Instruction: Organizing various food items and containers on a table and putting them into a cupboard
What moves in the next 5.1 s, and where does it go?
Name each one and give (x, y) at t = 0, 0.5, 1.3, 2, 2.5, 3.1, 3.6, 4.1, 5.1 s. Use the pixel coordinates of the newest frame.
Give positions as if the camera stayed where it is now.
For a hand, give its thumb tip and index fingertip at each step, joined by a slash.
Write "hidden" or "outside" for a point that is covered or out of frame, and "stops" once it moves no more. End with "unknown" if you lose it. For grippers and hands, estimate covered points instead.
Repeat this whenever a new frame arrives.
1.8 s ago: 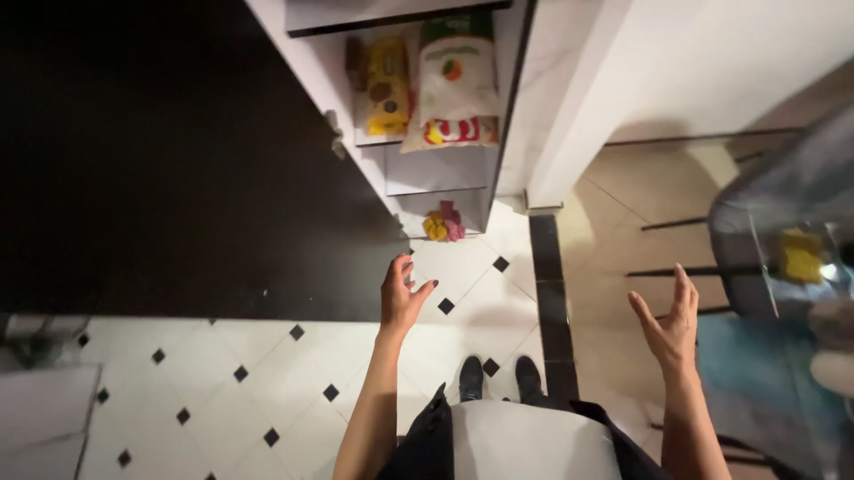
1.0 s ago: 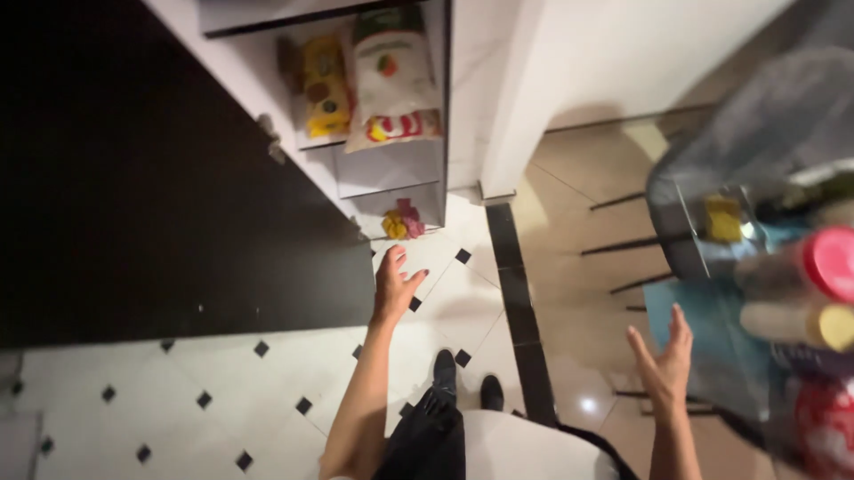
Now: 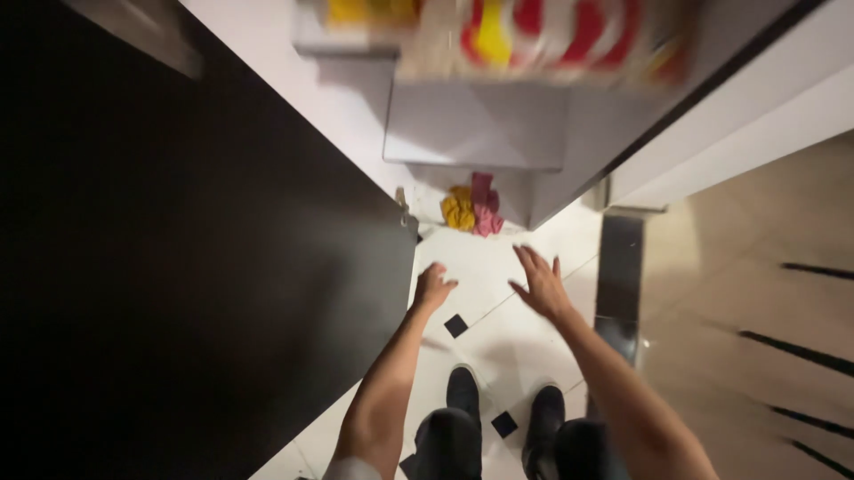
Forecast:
yellow cloth: (458, 208) (463, 198) (476, 285) outside outside hidden outside outside outside
pink cloth: (486, 205) (493, 190) (520, 285) outside hidden hidden hidden hidden hidden
left hand: (458, 282)/(446, 270) (475, 233)/(474, 204) (472, 303)/(459, 275) outside unknown
right hand: (510, 283)/(514, 243) (486, 238)/(479, 204) (510, 308)/(510, 280) unknown

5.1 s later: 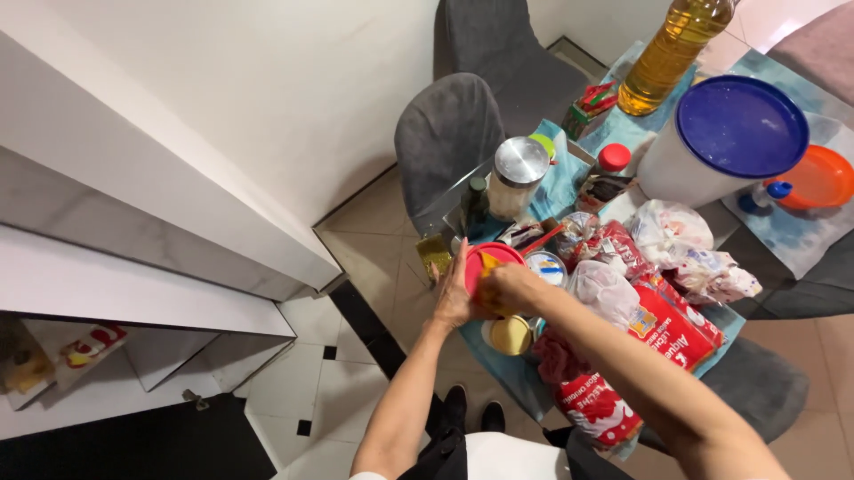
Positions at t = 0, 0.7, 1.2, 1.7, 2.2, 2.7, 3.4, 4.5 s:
yellow cloth: (488, 281) (486, 276) (478, 283) (476, 244) (484, 275) (508, 275) (563, 310) outside
left hand: (498, 314)/(464, 239) (502, 313)/(463, 238) (505, 318)/(464, 240) (504, 319)/(465, 241) (500, 316)/(468, 238) (504, 319)/(471, 244) (545, 321)/(551, 293) outside
right hand: (482, 307)/(481, 301) (492, 302)/(482, 296) (473, 281)/(466, 275) (473, 266)/(479, 262) (486, 298)/(479, 293) (511, 284)/(511, 279) (581, 307)/(575, 289) outside

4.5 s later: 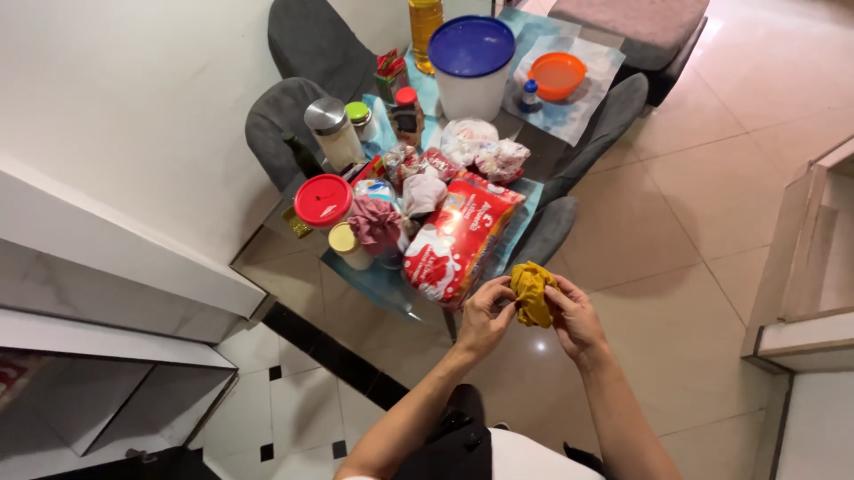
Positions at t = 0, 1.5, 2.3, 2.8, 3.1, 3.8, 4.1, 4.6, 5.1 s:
yellow cloth: (531, 293) (542, 139) (487, 38) (457, 40) (487, 36) (495, 20) (443, 51) (467, 66) (480, 56)
left hand: (515, 304)/(515, 298) (552, 154)/(538, 143) (444, 65)/(424, 62) (438, 72)/(428, 69) (440, 75)/(428, 70) (440, 71)/(431, 66) (440, 66)/(430, 65) (434, 58)/(417, 59) (435, 57)/(428, 50)
right hand: (546, 288)/(542, 275) (544, 135)/(538, 128) (496, 51)/(482, 43) (457, 43)/(446, 40) (492, 37)/(479, 42) (495, 21)/(486, 25) (444, 53)/(435, 50) (469, 67)/(461, 73) (489, 58)/(481, 65)

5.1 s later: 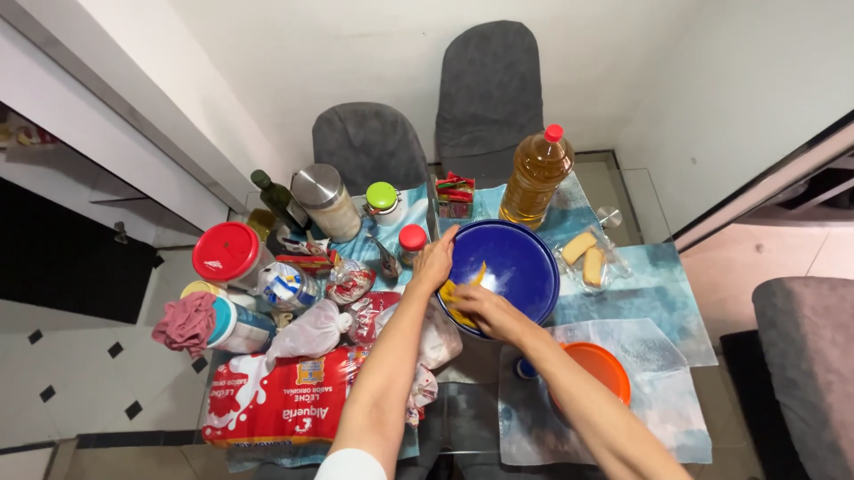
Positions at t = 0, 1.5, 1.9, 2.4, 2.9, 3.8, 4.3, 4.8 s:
yellow cloth: (458, 300) (460, 257) (459, 274) (489, 302) (487, 283) (517, 257) (458, 324) (534, 271)
left hand: (450, 242)/(459, 226) (447, 235)/(457, 227) (465, 233)/(472, 225) (467, 231)/(466, 232) (470, 228)/(469, 232) (437, 264)/(438, 247) stops
right hand: (464, 312)/(448, 309) (461, 260)/(449, 250) (460, 284)/(443, 274) (504, 326)/(484, 323) (494, 292)/(476, 283) (521, 257)/(516, 247) (462, 327)/(447, 313) (543, 275)/(529, 266)

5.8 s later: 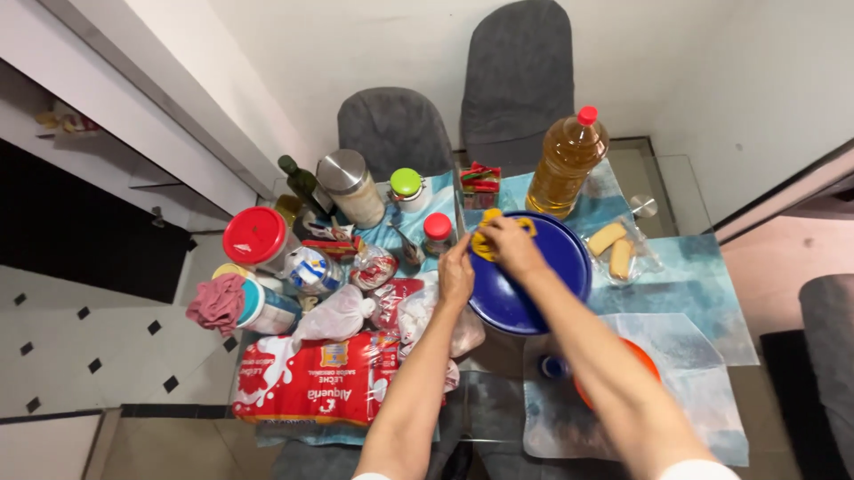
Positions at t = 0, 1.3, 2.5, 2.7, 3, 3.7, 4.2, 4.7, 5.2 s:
yellow cloth: (487, 237) (487, 304) (549, 273) (511, 240) (485, 293) (491, 242) (547, 286) (464, 288) (546, 245)
right hand: (487, 242)/(476, 231) (494, 320)/(483, 310) (555, 284)/(545, 267) (507, 241)/(504, 228) (480, 302)/(474, 272) (483, 245)/(478, 238) (558, 295)/(550, 291) (469, 284)/(460, 281) (551, 246)/(551, 243)

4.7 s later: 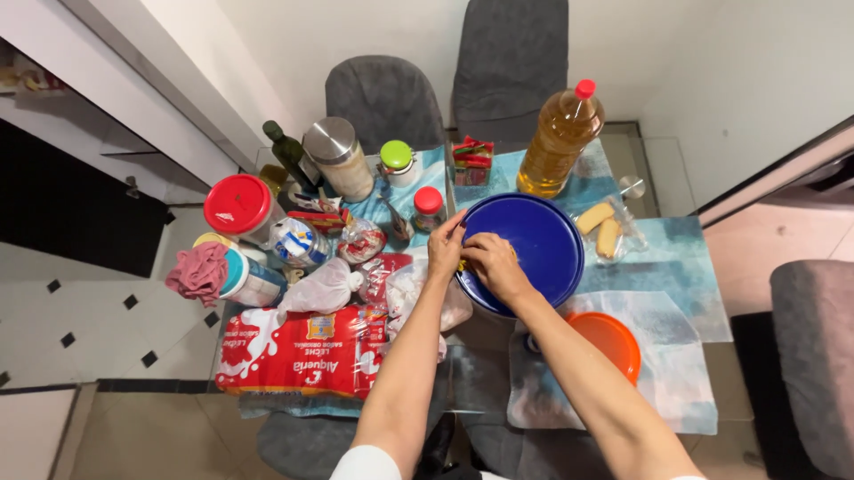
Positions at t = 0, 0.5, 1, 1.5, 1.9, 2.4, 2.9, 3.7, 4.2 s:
yellow cloth: (463, 264) (546, 223) (506, 211) (507, 345) (503, 369) stops
left hand: (462, 225)/(467, 208) (467, 226)/(472, 209) (466, 225)/(474, 208) (480, 220)/(467, 198) (530, 331)/(541, 293) (536, 317)/(543, 292) (541, 311)/(532, 302) (523, 280)/(504, 266) (466, 257)/(453, 243)
right hand: (468, 260)/(459, 257) (551, 224)/(552, 221) (503, 208)/(508, 204) (518, 356)/(517, 346) (521, 351)/(535, 330) (508, 312)/(586, 276) (512, 300)/(582, 271) (588, 297)/(607, 259) (480, 308)/(491, 269)

